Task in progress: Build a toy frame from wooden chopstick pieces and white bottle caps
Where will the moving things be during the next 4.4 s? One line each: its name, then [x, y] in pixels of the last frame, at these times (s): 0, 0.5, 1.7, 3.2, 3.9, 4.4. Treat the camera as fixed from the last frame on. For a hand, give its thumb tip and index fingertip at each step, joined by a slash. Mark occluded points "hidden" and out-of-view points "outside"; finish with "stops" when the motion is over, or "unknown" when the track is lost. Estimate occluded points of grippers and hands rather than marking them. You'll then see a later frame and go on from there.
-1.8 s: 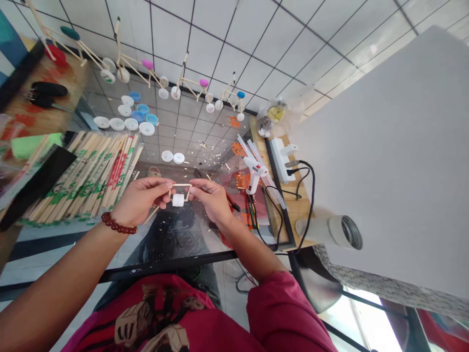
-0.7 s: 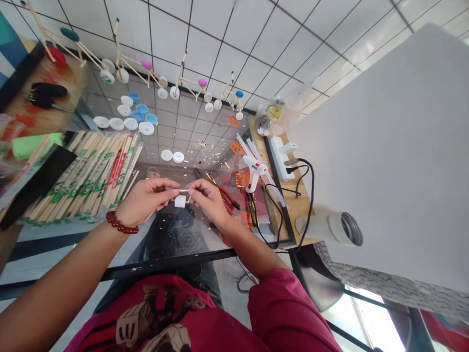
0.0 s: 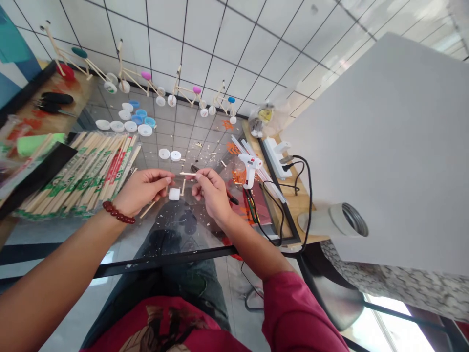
short wooden chopstick piece: [188, 174] [172, 174] [171, 181] [173, 186] hidden hidden
red-handled pliers: [226, 194] [226, 194] [193, 199] [191, 196] [187, 193] [192, 185]
left hand: [176, 181]/[175, 179] [182, 182]/[177, 179] [179, 188]/[175, 185] [177, 190]/[174, 190] [172, 180]/[173, 176] [167, 182]/[171, 185]
right hand: [194, 172]/[196, 177] [181, 184]/[177, 181] [195, 211]/[194, 200] [200, 214]/[196, 205] [193, 208]/[193, 188] [200, 200]/[203, 191]

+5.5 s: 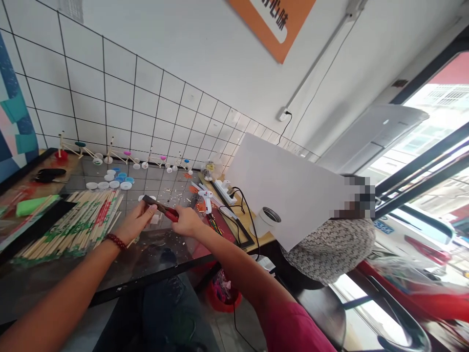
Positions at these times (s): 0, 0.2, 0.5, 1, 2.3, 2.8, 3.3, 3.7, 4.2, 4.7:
short wooden chopstick piece: hidden hidden hidden [148, 205] [149, 199] [147, 201] [153, 203] [158, 204] [157, 205] [160, 210]
red-handled pliers: [164, 209] [160, 210] [161, 211] [168, 203] [185, 208] stops
small yellow-and-black cutters: hidden [214, 224] [214, 224] [214, 224] [214, 224] [214, 224] [213, 223] [233, 209] [169, 200] [167, 213]
right hand: [171, 224]/[173, 215] [167, 225]/[168, 217] [168, 225]/[169, 218] [170, 220]/[170, 210] [185, 214]/[192, 210] [221, 222]/[219, 224] [218, 228]/[219, 230] [236, 217]/[234, 211] [172, 203]/[166, 201] [164, 220]/[165, 217]

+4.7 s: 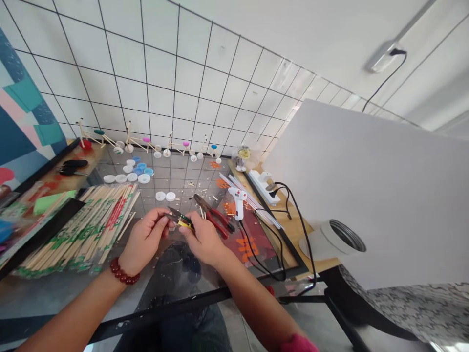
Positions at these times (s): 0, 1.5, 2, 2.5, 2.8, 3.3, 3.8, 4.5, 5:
small yellow-and-black cutters: [182, 220] [183, 229] [183, 257] [176, 232] [177, 226] [179, 231] [179, 232] [184, 224] [181, 230]
left hand: [171, 216]/[171, 217] [170, 229]/[176, 232] unknown
right hand: [180, 228]/[181, 222] [173, 238]/[185, 244] [163, 273]/[183, 268] [166, 246]/[179, 251] [171, 234]/[182, 244] [169, 239]/[180, 248] [171, 240]/[182, 247] [182, 226]/[188, 240] [173, 237]/[181, 240]

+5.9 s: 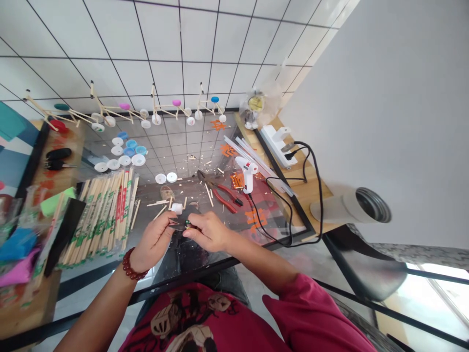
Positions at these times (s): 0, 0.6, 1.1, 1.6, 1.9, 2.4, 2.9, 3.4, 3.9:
short wooden chopstick piece: [172, 219] [172, 219] [163, 213] [154, 206] [157, 207] [173, 209] [191, 182] [188, 182] [186, 192]
small yellow-and-black cutters: [185, 224] [186, 220] [186, 221] [204, 222] [209, 233] [207, 226] [204, 219] stops
left hand: [175, 224]/[179, 229] [171, 219]/[176, 221] [174, 222]/[177, 227] [155, 201]/[157, 198] [152, 202]/[151, 199] [171, 210]/[172, 207] [186, 213]/[169, 192] [176, 209]/[173, 194] [178, 222]/[176, 193]
right hand: [179, 234]/[191, 235] [179, 228]/[188, 225] [180, 228]/[189, 230] [201, 225]/[206, 214] [205, 241]/[209, 221] [176, 211]/[175, 213] [190, 188]/[187, 188] [188, 187]/[186, 186] [181, 198]/[184, 192]

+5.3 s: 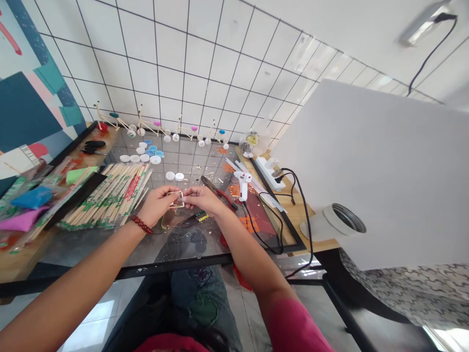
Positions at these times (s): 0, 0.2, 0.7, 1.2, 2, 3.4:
short wooden chopstick piece: [182, 198] [183, 198] [182, 199] [181, 200] [176, 182] [187, 193]
white bottle-cap wheel with wooden side sticks: [177, 199] [177, 199] [176, 200] [175, 202] [167, 193] [179, 196]
left hand: [185, 193]/[181, 193] [185, 193]/[182, 193] [186, 193]/[182, 194] [185, 194]/[180, 196] [168, 182]/[168, 181] [169, 193]/[169, 180]

